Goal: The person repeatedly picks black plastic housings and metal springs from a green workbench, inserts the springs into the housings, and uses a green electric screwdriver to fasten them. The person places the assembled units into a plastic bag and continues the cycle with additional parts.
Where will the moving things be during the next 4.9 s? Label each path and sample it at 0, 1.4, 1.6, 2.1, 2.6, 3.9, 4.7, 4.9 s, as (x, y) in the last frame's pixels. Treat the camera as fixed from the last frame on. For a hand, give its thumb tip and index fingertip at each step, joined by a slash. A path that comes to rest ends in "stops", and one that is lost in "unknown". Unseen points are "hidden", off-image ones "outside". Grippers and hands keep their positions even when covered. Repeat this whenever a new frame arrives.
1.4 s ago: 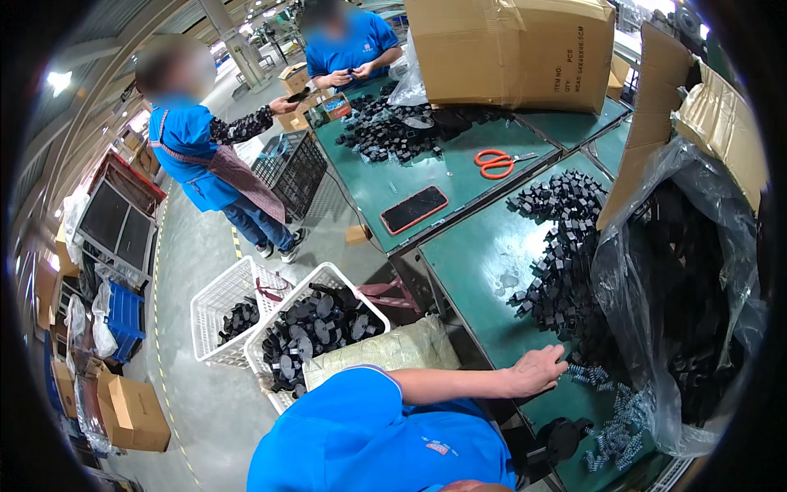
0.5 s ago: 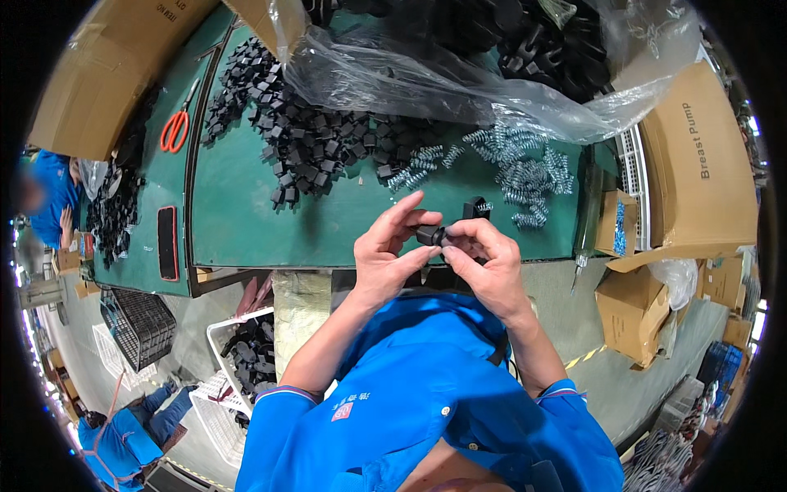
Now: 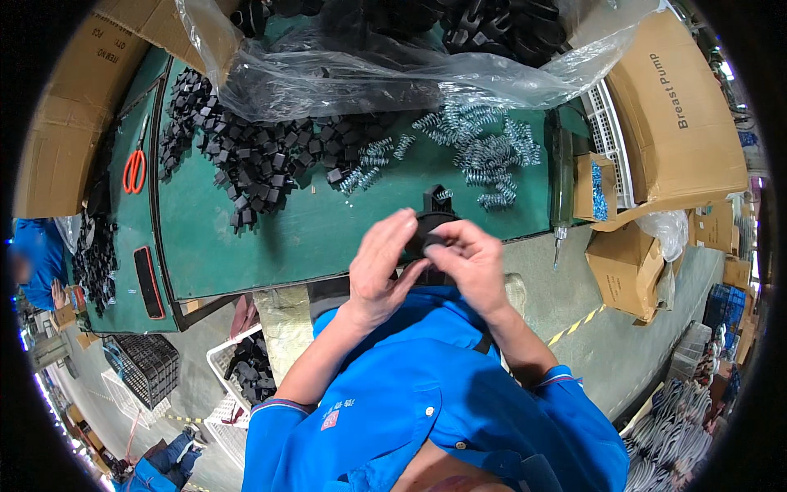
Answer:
green electric screwdriver: (562, 178) (562, 178) (562, 178) (562, 178) (562, 178) (561, 173) (580, 162) (577, 163)
black plastic housing: (433, 229) (427, 271) (423, 277) (406, 263) (418, 239) (393, 230) stops
small black plastic cap: (434, 240) (436, 221) (435, 229) (434, 234) (432, 215) hidden hidden hidden
left hand: (424, 261)/(416, 222) (411, 239)/(425, 224) (409, 246)/(423, 230) (408, 245)/(412, 219) (428, 228)/(426, 198) (424, 231)/(423, 207) (433, 232)/(431, 201) (433, 231)/(434, 199)
right hand: (428, 249)/(429, 235) (430, 231)/(444, 222) (431, 240)/(443, 231) (431, 249)/(434, 235) (446, 218)/(434, 203) (547, 176)/(563, 167) (512, 168)/(537, 127) (516, 171)/(537, 127)

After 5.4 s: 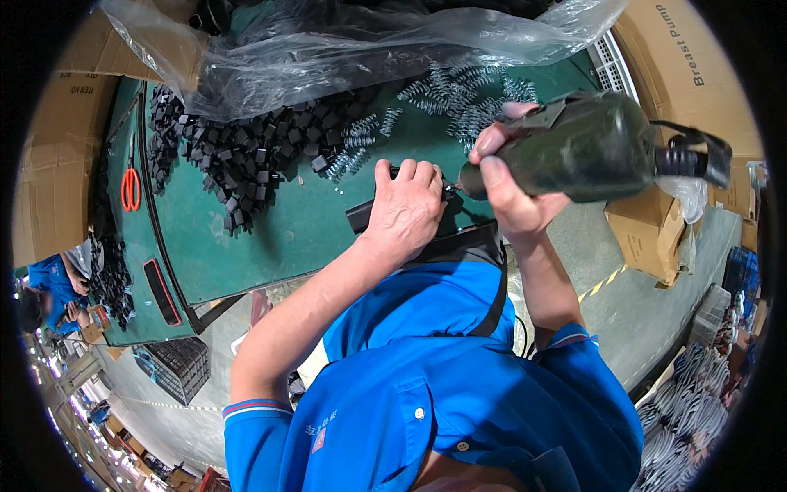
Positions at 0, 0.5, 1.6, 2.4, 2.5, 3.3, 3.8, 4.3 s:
green electric screwdriver: (572, 150) (527, 162) (572, 141) stops
black plastic housing: hidden hidden hidden hidden outside (399, 209) (398, 214) (416, 228)
small blue screw: hidden hidden hidden hidden (625, 194) (548, 226) stops
left hand: (439, 203)/(433, 178) (433, 203)/(438, 176) (272, 346)/(274, 353) outside outside (394, 237)/(388, 187) (417, 247)/(424, 203) (353, 173)/(346, 154)
right hand: (485, 162)/(510, 100) (440, 198)/(441, 151) (614, 136)/(617, 133) (636, 169)/(633, 171) (636, 191)/(633, 193) (548, 232)/(554, 229) stops

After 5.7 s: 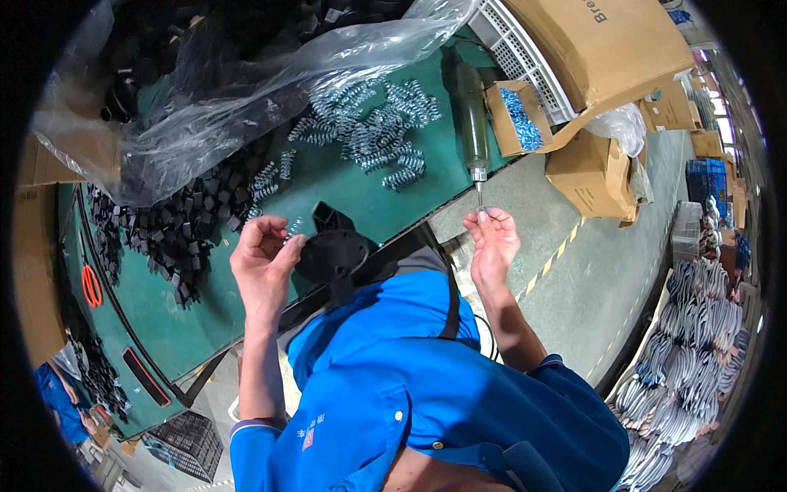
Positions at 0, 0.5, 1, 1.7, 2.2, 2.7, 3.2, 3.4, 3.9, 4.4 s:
black plastic housing: (334, 255) (334, 255) (334, 255) (335, 252) (346, 251) (347, 250) (346, 252) (348, 251) (353, 274) (347, 245)
small black plastic cap: hidden hidden hidden hidden (333, 164) (338, 203) (344, 208) (344, 200) (352, 223) (350, 215)
metal coil spring: (293, 230) (330, 227) (329, 216) (318, 208) (337, 206) hidden hidden hidden hidden hidden
left hand: (300, 239)/(285, 225) (335, 235)/(320, 226) (334, 230)/(328, 215) (322, 220)/(315, 206) (338, 216)/(332, 206) (333, 217)/(328, 208) (320, 232)/(317, 218) (307, 222)/(327, 211) (335, 243)/(349, 226) (348, 235)/(336, 198)
right hand: (484, 215)/(487, 210) (357, 219)/(354, 206) (335, 220)/(331, 208) (294, 133)/(289, 114) (338, 181)/(331, 159) (342, 213)/(336, 193) (343, 217)/(340, 196) (345, 213)/(344, 192) (353, 240)/(349, 214) (366, 215)/(354, 201)

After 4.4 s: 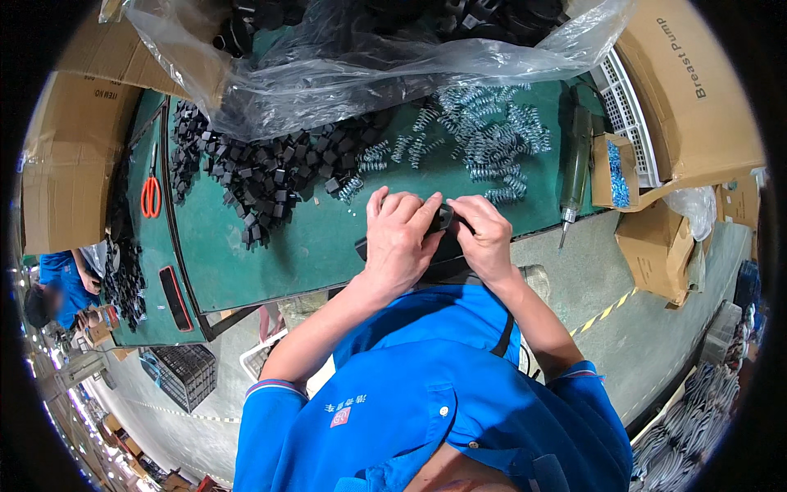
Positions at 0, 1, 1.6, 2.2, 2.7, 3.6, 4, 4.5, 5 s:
green electric screwdriver: (575, 162) (575, 154) (586, 170) (560, 166) (545, 186) (576, 168) stops
black plastic housing: (433, 242) (399, 231) (400, 227) (401, 229) (399, 231) (328, 279) hidden hidden hidden
small blue screw: (561, 245) (561, 245) (459, 217) (448, 213) hidden hidden hidden hidden hidden
left hand: (436, 233)/(437, 195) (440, 228)/(438, 199) (442, 228)/(440, 201) (445, 229)/(442, 204) (446, 225)/(440, 209) (337, 285)/(317, 259) (280, 340)/(264, 339) (389, 20)/(375, 5) (344, 33)/(343, 26)
right hand: (457, 220)/(451, 203) (555, 149)/(596, 129) (539, 163)/(567, 114) (501, 168)/(541, 111) (454, 208)/(469, 157) (593, 165)/(605, 155) (615, 172)/(616, 172) (614, 172)/(617, 175) (615, 234)/(611, 233)

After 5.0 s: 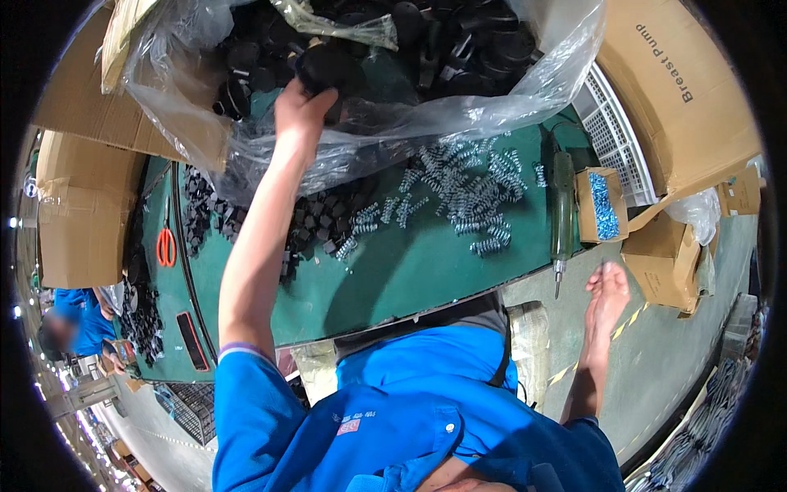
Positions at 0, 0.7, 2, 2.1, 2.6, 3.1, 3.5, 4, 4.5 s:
black plastic housing: (327, 70) (411, 278) (411, 278) (411, 278) (411, 278) (411, 278) (411, 278) (425, 275) (426, 297)
small black plastic cap: hidden hidden hidden hidden (330, 243) (396, 273) (429, 264) (444, 234) (435, 250)
small blue screw: (603, 264) (555, 294) (562, 289) (562, 289) (563, 291) (560, 295) stops
left hand: (334, 97)/(334, 89) (395, 311)/(381, 300) (416, 241)/(411, 222) (383, 235)/(375, 217) (339, 250)/(330, 238) (403, 279)/(388, 240) (421, 283)/(403, 243) (423, 267)/(405, 234) (410, 264)/(428, 259)
right hand: (608, 265)/(605, 265) (556, 298)/(556, 297) (562, 295)/(563, 291) (564, 295)/(563, 291) (572, 290)/(566, 285) (468, 282)/(471, 263) (432, 271)/(437, 255) (439, 238)/(449, 227) (432, 256)/(439, 245)

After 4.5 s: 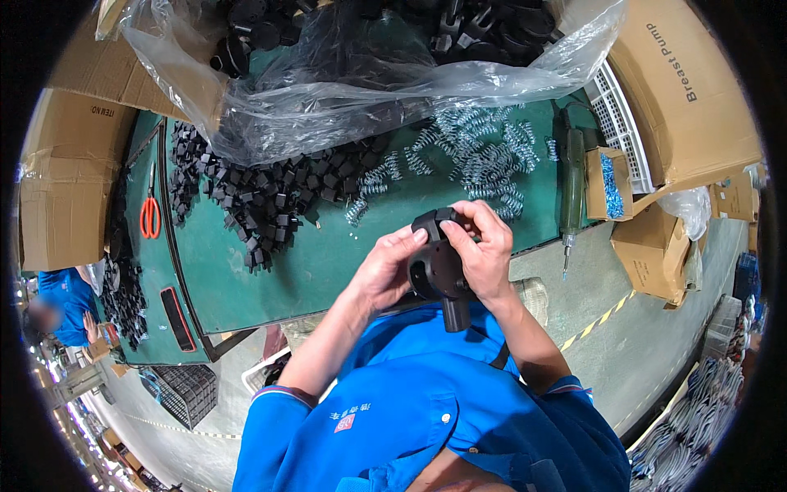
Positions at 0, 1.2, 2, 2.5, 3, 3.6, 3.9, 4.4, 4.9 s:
green electric screwdriver: (572, 182) (572, 182) (597, 176) (580, 181) (563, 186) (518, 189) (592, 153) (541, 164) (564, 175)
black plastic housing: (439, 267) (434, 256) (404, 248) (405, 247) (404, 248) (402, 254) (406, 246) (348, 283) hidden
small blue screw: (564, 273) (564, 273) (530, 286) (464, 237) hidden hidden hidden hidden hidden
left hand: (420, 232)/(437, 227) (440, 250)/(434, 224) (441, 242)/(437, 218) (443, 241)/(437, 220) (444, 240)/(438, 221) (439, 238)/(439, 198) (435, 242)/(430, 216) (364, 286)/(348, 258) (275, 405)/(271, 403)
right hand: (443, 224)/(451, 212) (460, 240)/(454, 225) (571, 172)/(585, 160) (516, 184)/(548, 131) (495, 194)/(525, 147) (460, 229)/(465, 178) (561, 157)/(571, 141) (534, 168)/(553, 158) (578, 165)/(593, 146)

